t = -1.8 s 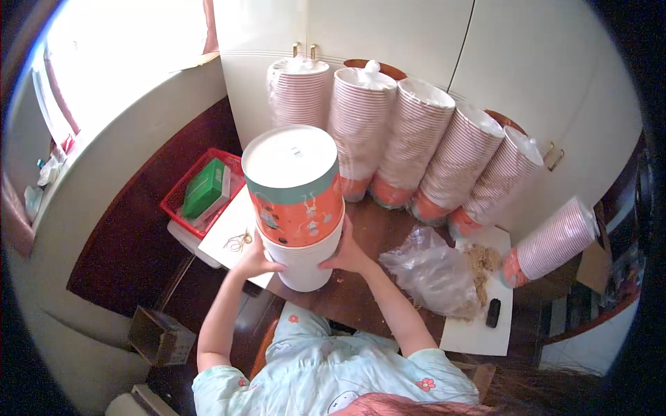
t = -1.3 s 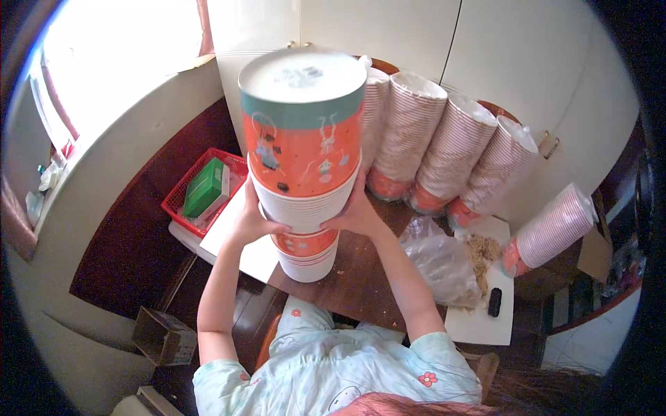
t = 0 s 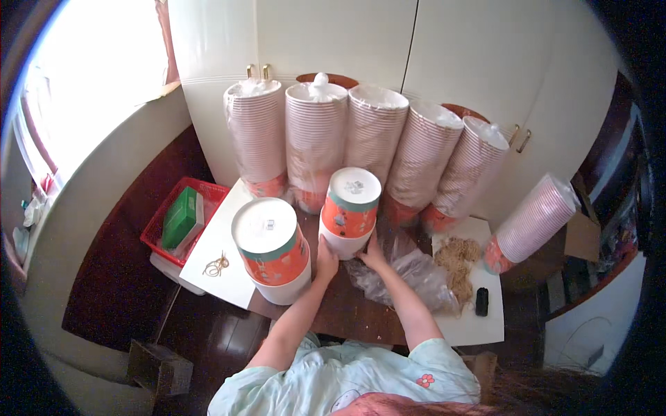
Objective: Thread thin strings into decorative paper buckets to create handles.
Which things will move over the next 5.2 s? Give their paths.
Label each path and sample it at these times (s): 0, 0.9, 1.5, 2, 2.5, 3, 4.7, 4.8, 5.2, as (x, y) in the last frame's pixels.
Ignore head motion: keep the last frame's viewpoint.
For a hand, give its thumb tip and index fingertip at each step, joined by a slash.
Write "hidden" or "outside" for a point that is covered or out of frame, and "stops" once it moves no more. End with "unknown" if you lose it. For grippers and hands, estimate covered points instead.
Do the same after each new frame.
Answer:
stack of orange paper buckets: (274, 256) (287, 230) (292, 203) stops
clear plastic bag: (411, 276) (401, 269) (380, 242) (274, 276) (187, 218) (208, 208) stops
orange Halloween paper bucket: (271, 242) (282, 214) (275, 186) (275, 186) (275, 186) (274, 184) (353, 237) (348, 238) (349, 247)
left hand: (338, 252)/(321, 234) (300, 276)/(264, 261) (323, 294)/(305, 256) (236, 272)/(239, 266) (164, 237)/(168, 234) (244, 244)/(222, 226) (292, 253)/(295, 231) (297, 255)/(298, 232) (308, 265)/(312, 254)
right hand: (354, 253)/(373, 224) (403, 266)/(396, 258) (403, 289)/(398, 279) (323, 297)/(331, 267) (323, 308)/(325, 288) (309, 218)/(311, 192) (401, 251)/(397, 248) (400, 255)/(398, 251) (399, 274)/(403, 268)

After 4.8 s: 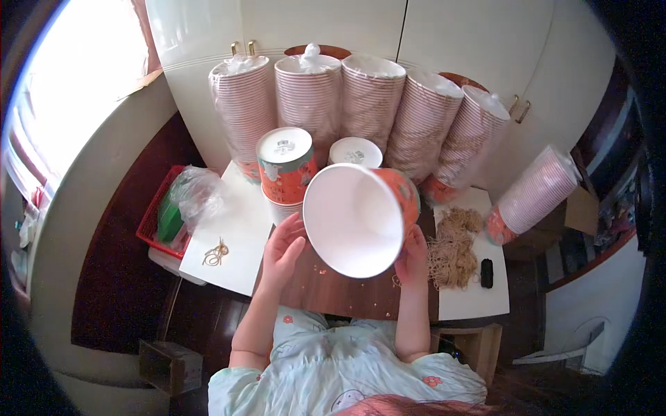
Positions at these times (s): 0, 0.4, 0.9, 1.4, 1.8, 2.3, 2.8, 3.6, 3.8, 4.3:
orange Halloween paper bucket: (360, 218) (360, 228) (317, 291) (318, 310) (331, 300) (337, 257) (344, 264) (350, 308) (341, 310) (351, 317)
left hand: (300, 236)/(299, 212) (312, 245)/(314, 234) (308, 253)/(313, 242) (323, 258)/(330, 248) (331, 258)/(333, 249) (298, 256)/(296, 248) (310, 263)/(306, 259) (325, 268)/(327, 263) (342, 278)/(347, 274) (349, 293)/(352, 289)
right hand: (407, 228)/(405, 224) (407, 249)/(411, 243) (399, 268)/(393, 259) (339, 262)/(337, 258) (352, 252)/(355, 250) (395, 259)/(396, 257) (377, 270)/(377, 265) (365, 283)/(364, 277) (357, 289)/(360, 284) (357, 295)/(364, 291)

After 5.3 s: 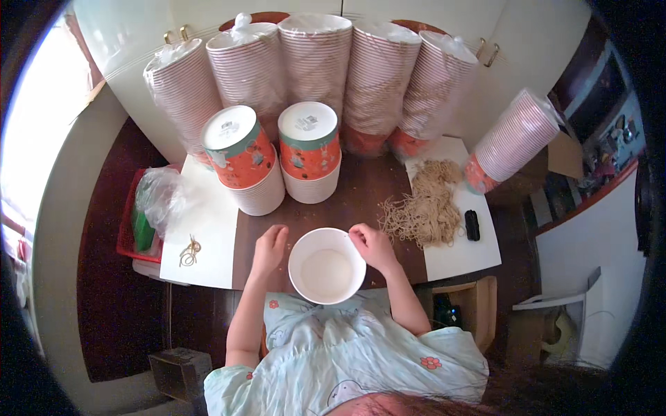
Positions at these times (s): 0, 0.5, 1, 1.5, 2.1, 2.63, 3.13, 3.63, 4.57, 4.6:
orange Halloween paper bucket: (327, 266) (326, 266) (334, 263) (337, 260) (337, 260) (337, 260) (336, 258) (331, 246) stops
thin twine string: hidden (376, 242) (387, 220) (368, 230) (308, 234) (313, 255) (309, 276) (311, 283) stops
left hand: (284, 231)/(285, 230) (286, 269)/(285, 264) (300, 265)/(295, 253) (349, 237)/(344, 210) (302, 233)/(307, 237) (311, 266)/(306, 260) (302, 276)/(295, 273) (302, 277)/(297, 276) stops
right hand: (353, 234)/(355, 230) (375, 248)/(379, 246) (398, 203)/(398, 205) (364, 207)/(365, 207) (412, 223)/(413, 211) (312, 267)/(305, 252) (320, 279)/(319, 277) (319, 282)/(319, 280) (313, 274)/(315, 272) (313, 274)/(315, 272)

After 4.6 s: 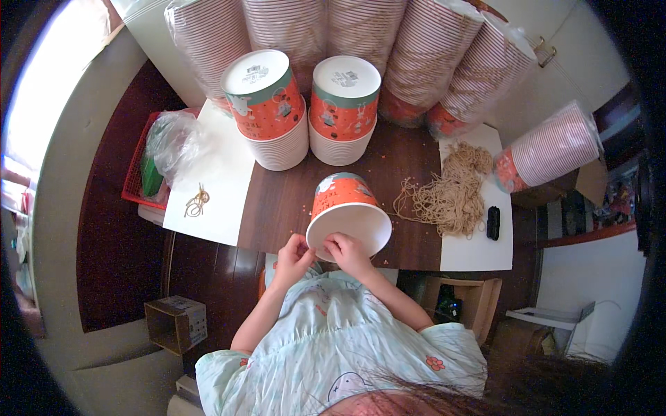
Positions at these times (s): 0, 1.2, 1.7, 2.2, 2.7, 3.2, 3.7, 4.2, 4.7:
thin twine string: (317, 251) (317, 251) (317, 245) (325, 241) (310, 238) (328, 225) (331, 233) (326, 232) (322, 229)
left hand: (313, 247)/(309, 245) (315, 247)/(311, 245) (318, 240)/(312, 239) (320, 239)/(314, 232) (292, 243)/(293, 245) (315, 224)/(319, 221) (325, 235)/(323, 232) (319, 230)/(320, 230) (319, 232)/(315, 225)
right hand: (326, 243)/(328, 241) (329, 248)/(329, 246) (328, 249)/(327, 244) (330, 246)/(327, 234) (331, 246)/(325, 227) (333, 238)/(329, 220) (338, 235)/(333, 229) (334, 237)/(334, 233) (325, 238)/(326, 233)

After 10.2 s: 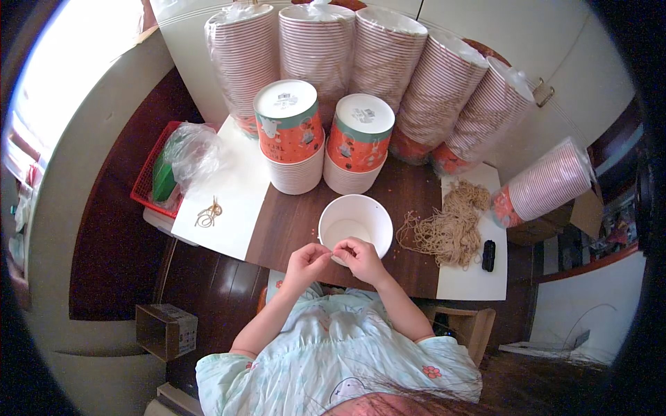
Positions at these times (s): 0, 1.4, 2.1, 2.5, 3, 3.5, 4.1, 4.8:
thin twine string: (333, 254) (334, 253) (337, 260) (334, 261) (334, 261) (331, 263) (336, 281) (382, 288)
left hand: (328, 255)/(328, 254) (329, 258)/(325, 253) (330, 264)/(323, 255) (327, 263)/(325, 260) (327, 263)/(325, 258) (323, 264)/(323, 261) (327, 261)/(326, 258) (357, 201)/(362, 185)
right hand: (335, 252)/(337, 250) (331, 245)/(339, 236) (340, 249)/(350, 241) (337, 252)/(345, 243) (336, 254)/(344, 245) (334, 264)/(345, 256) (336, 301)/(345, 290) (492, 318)/(488, 319)

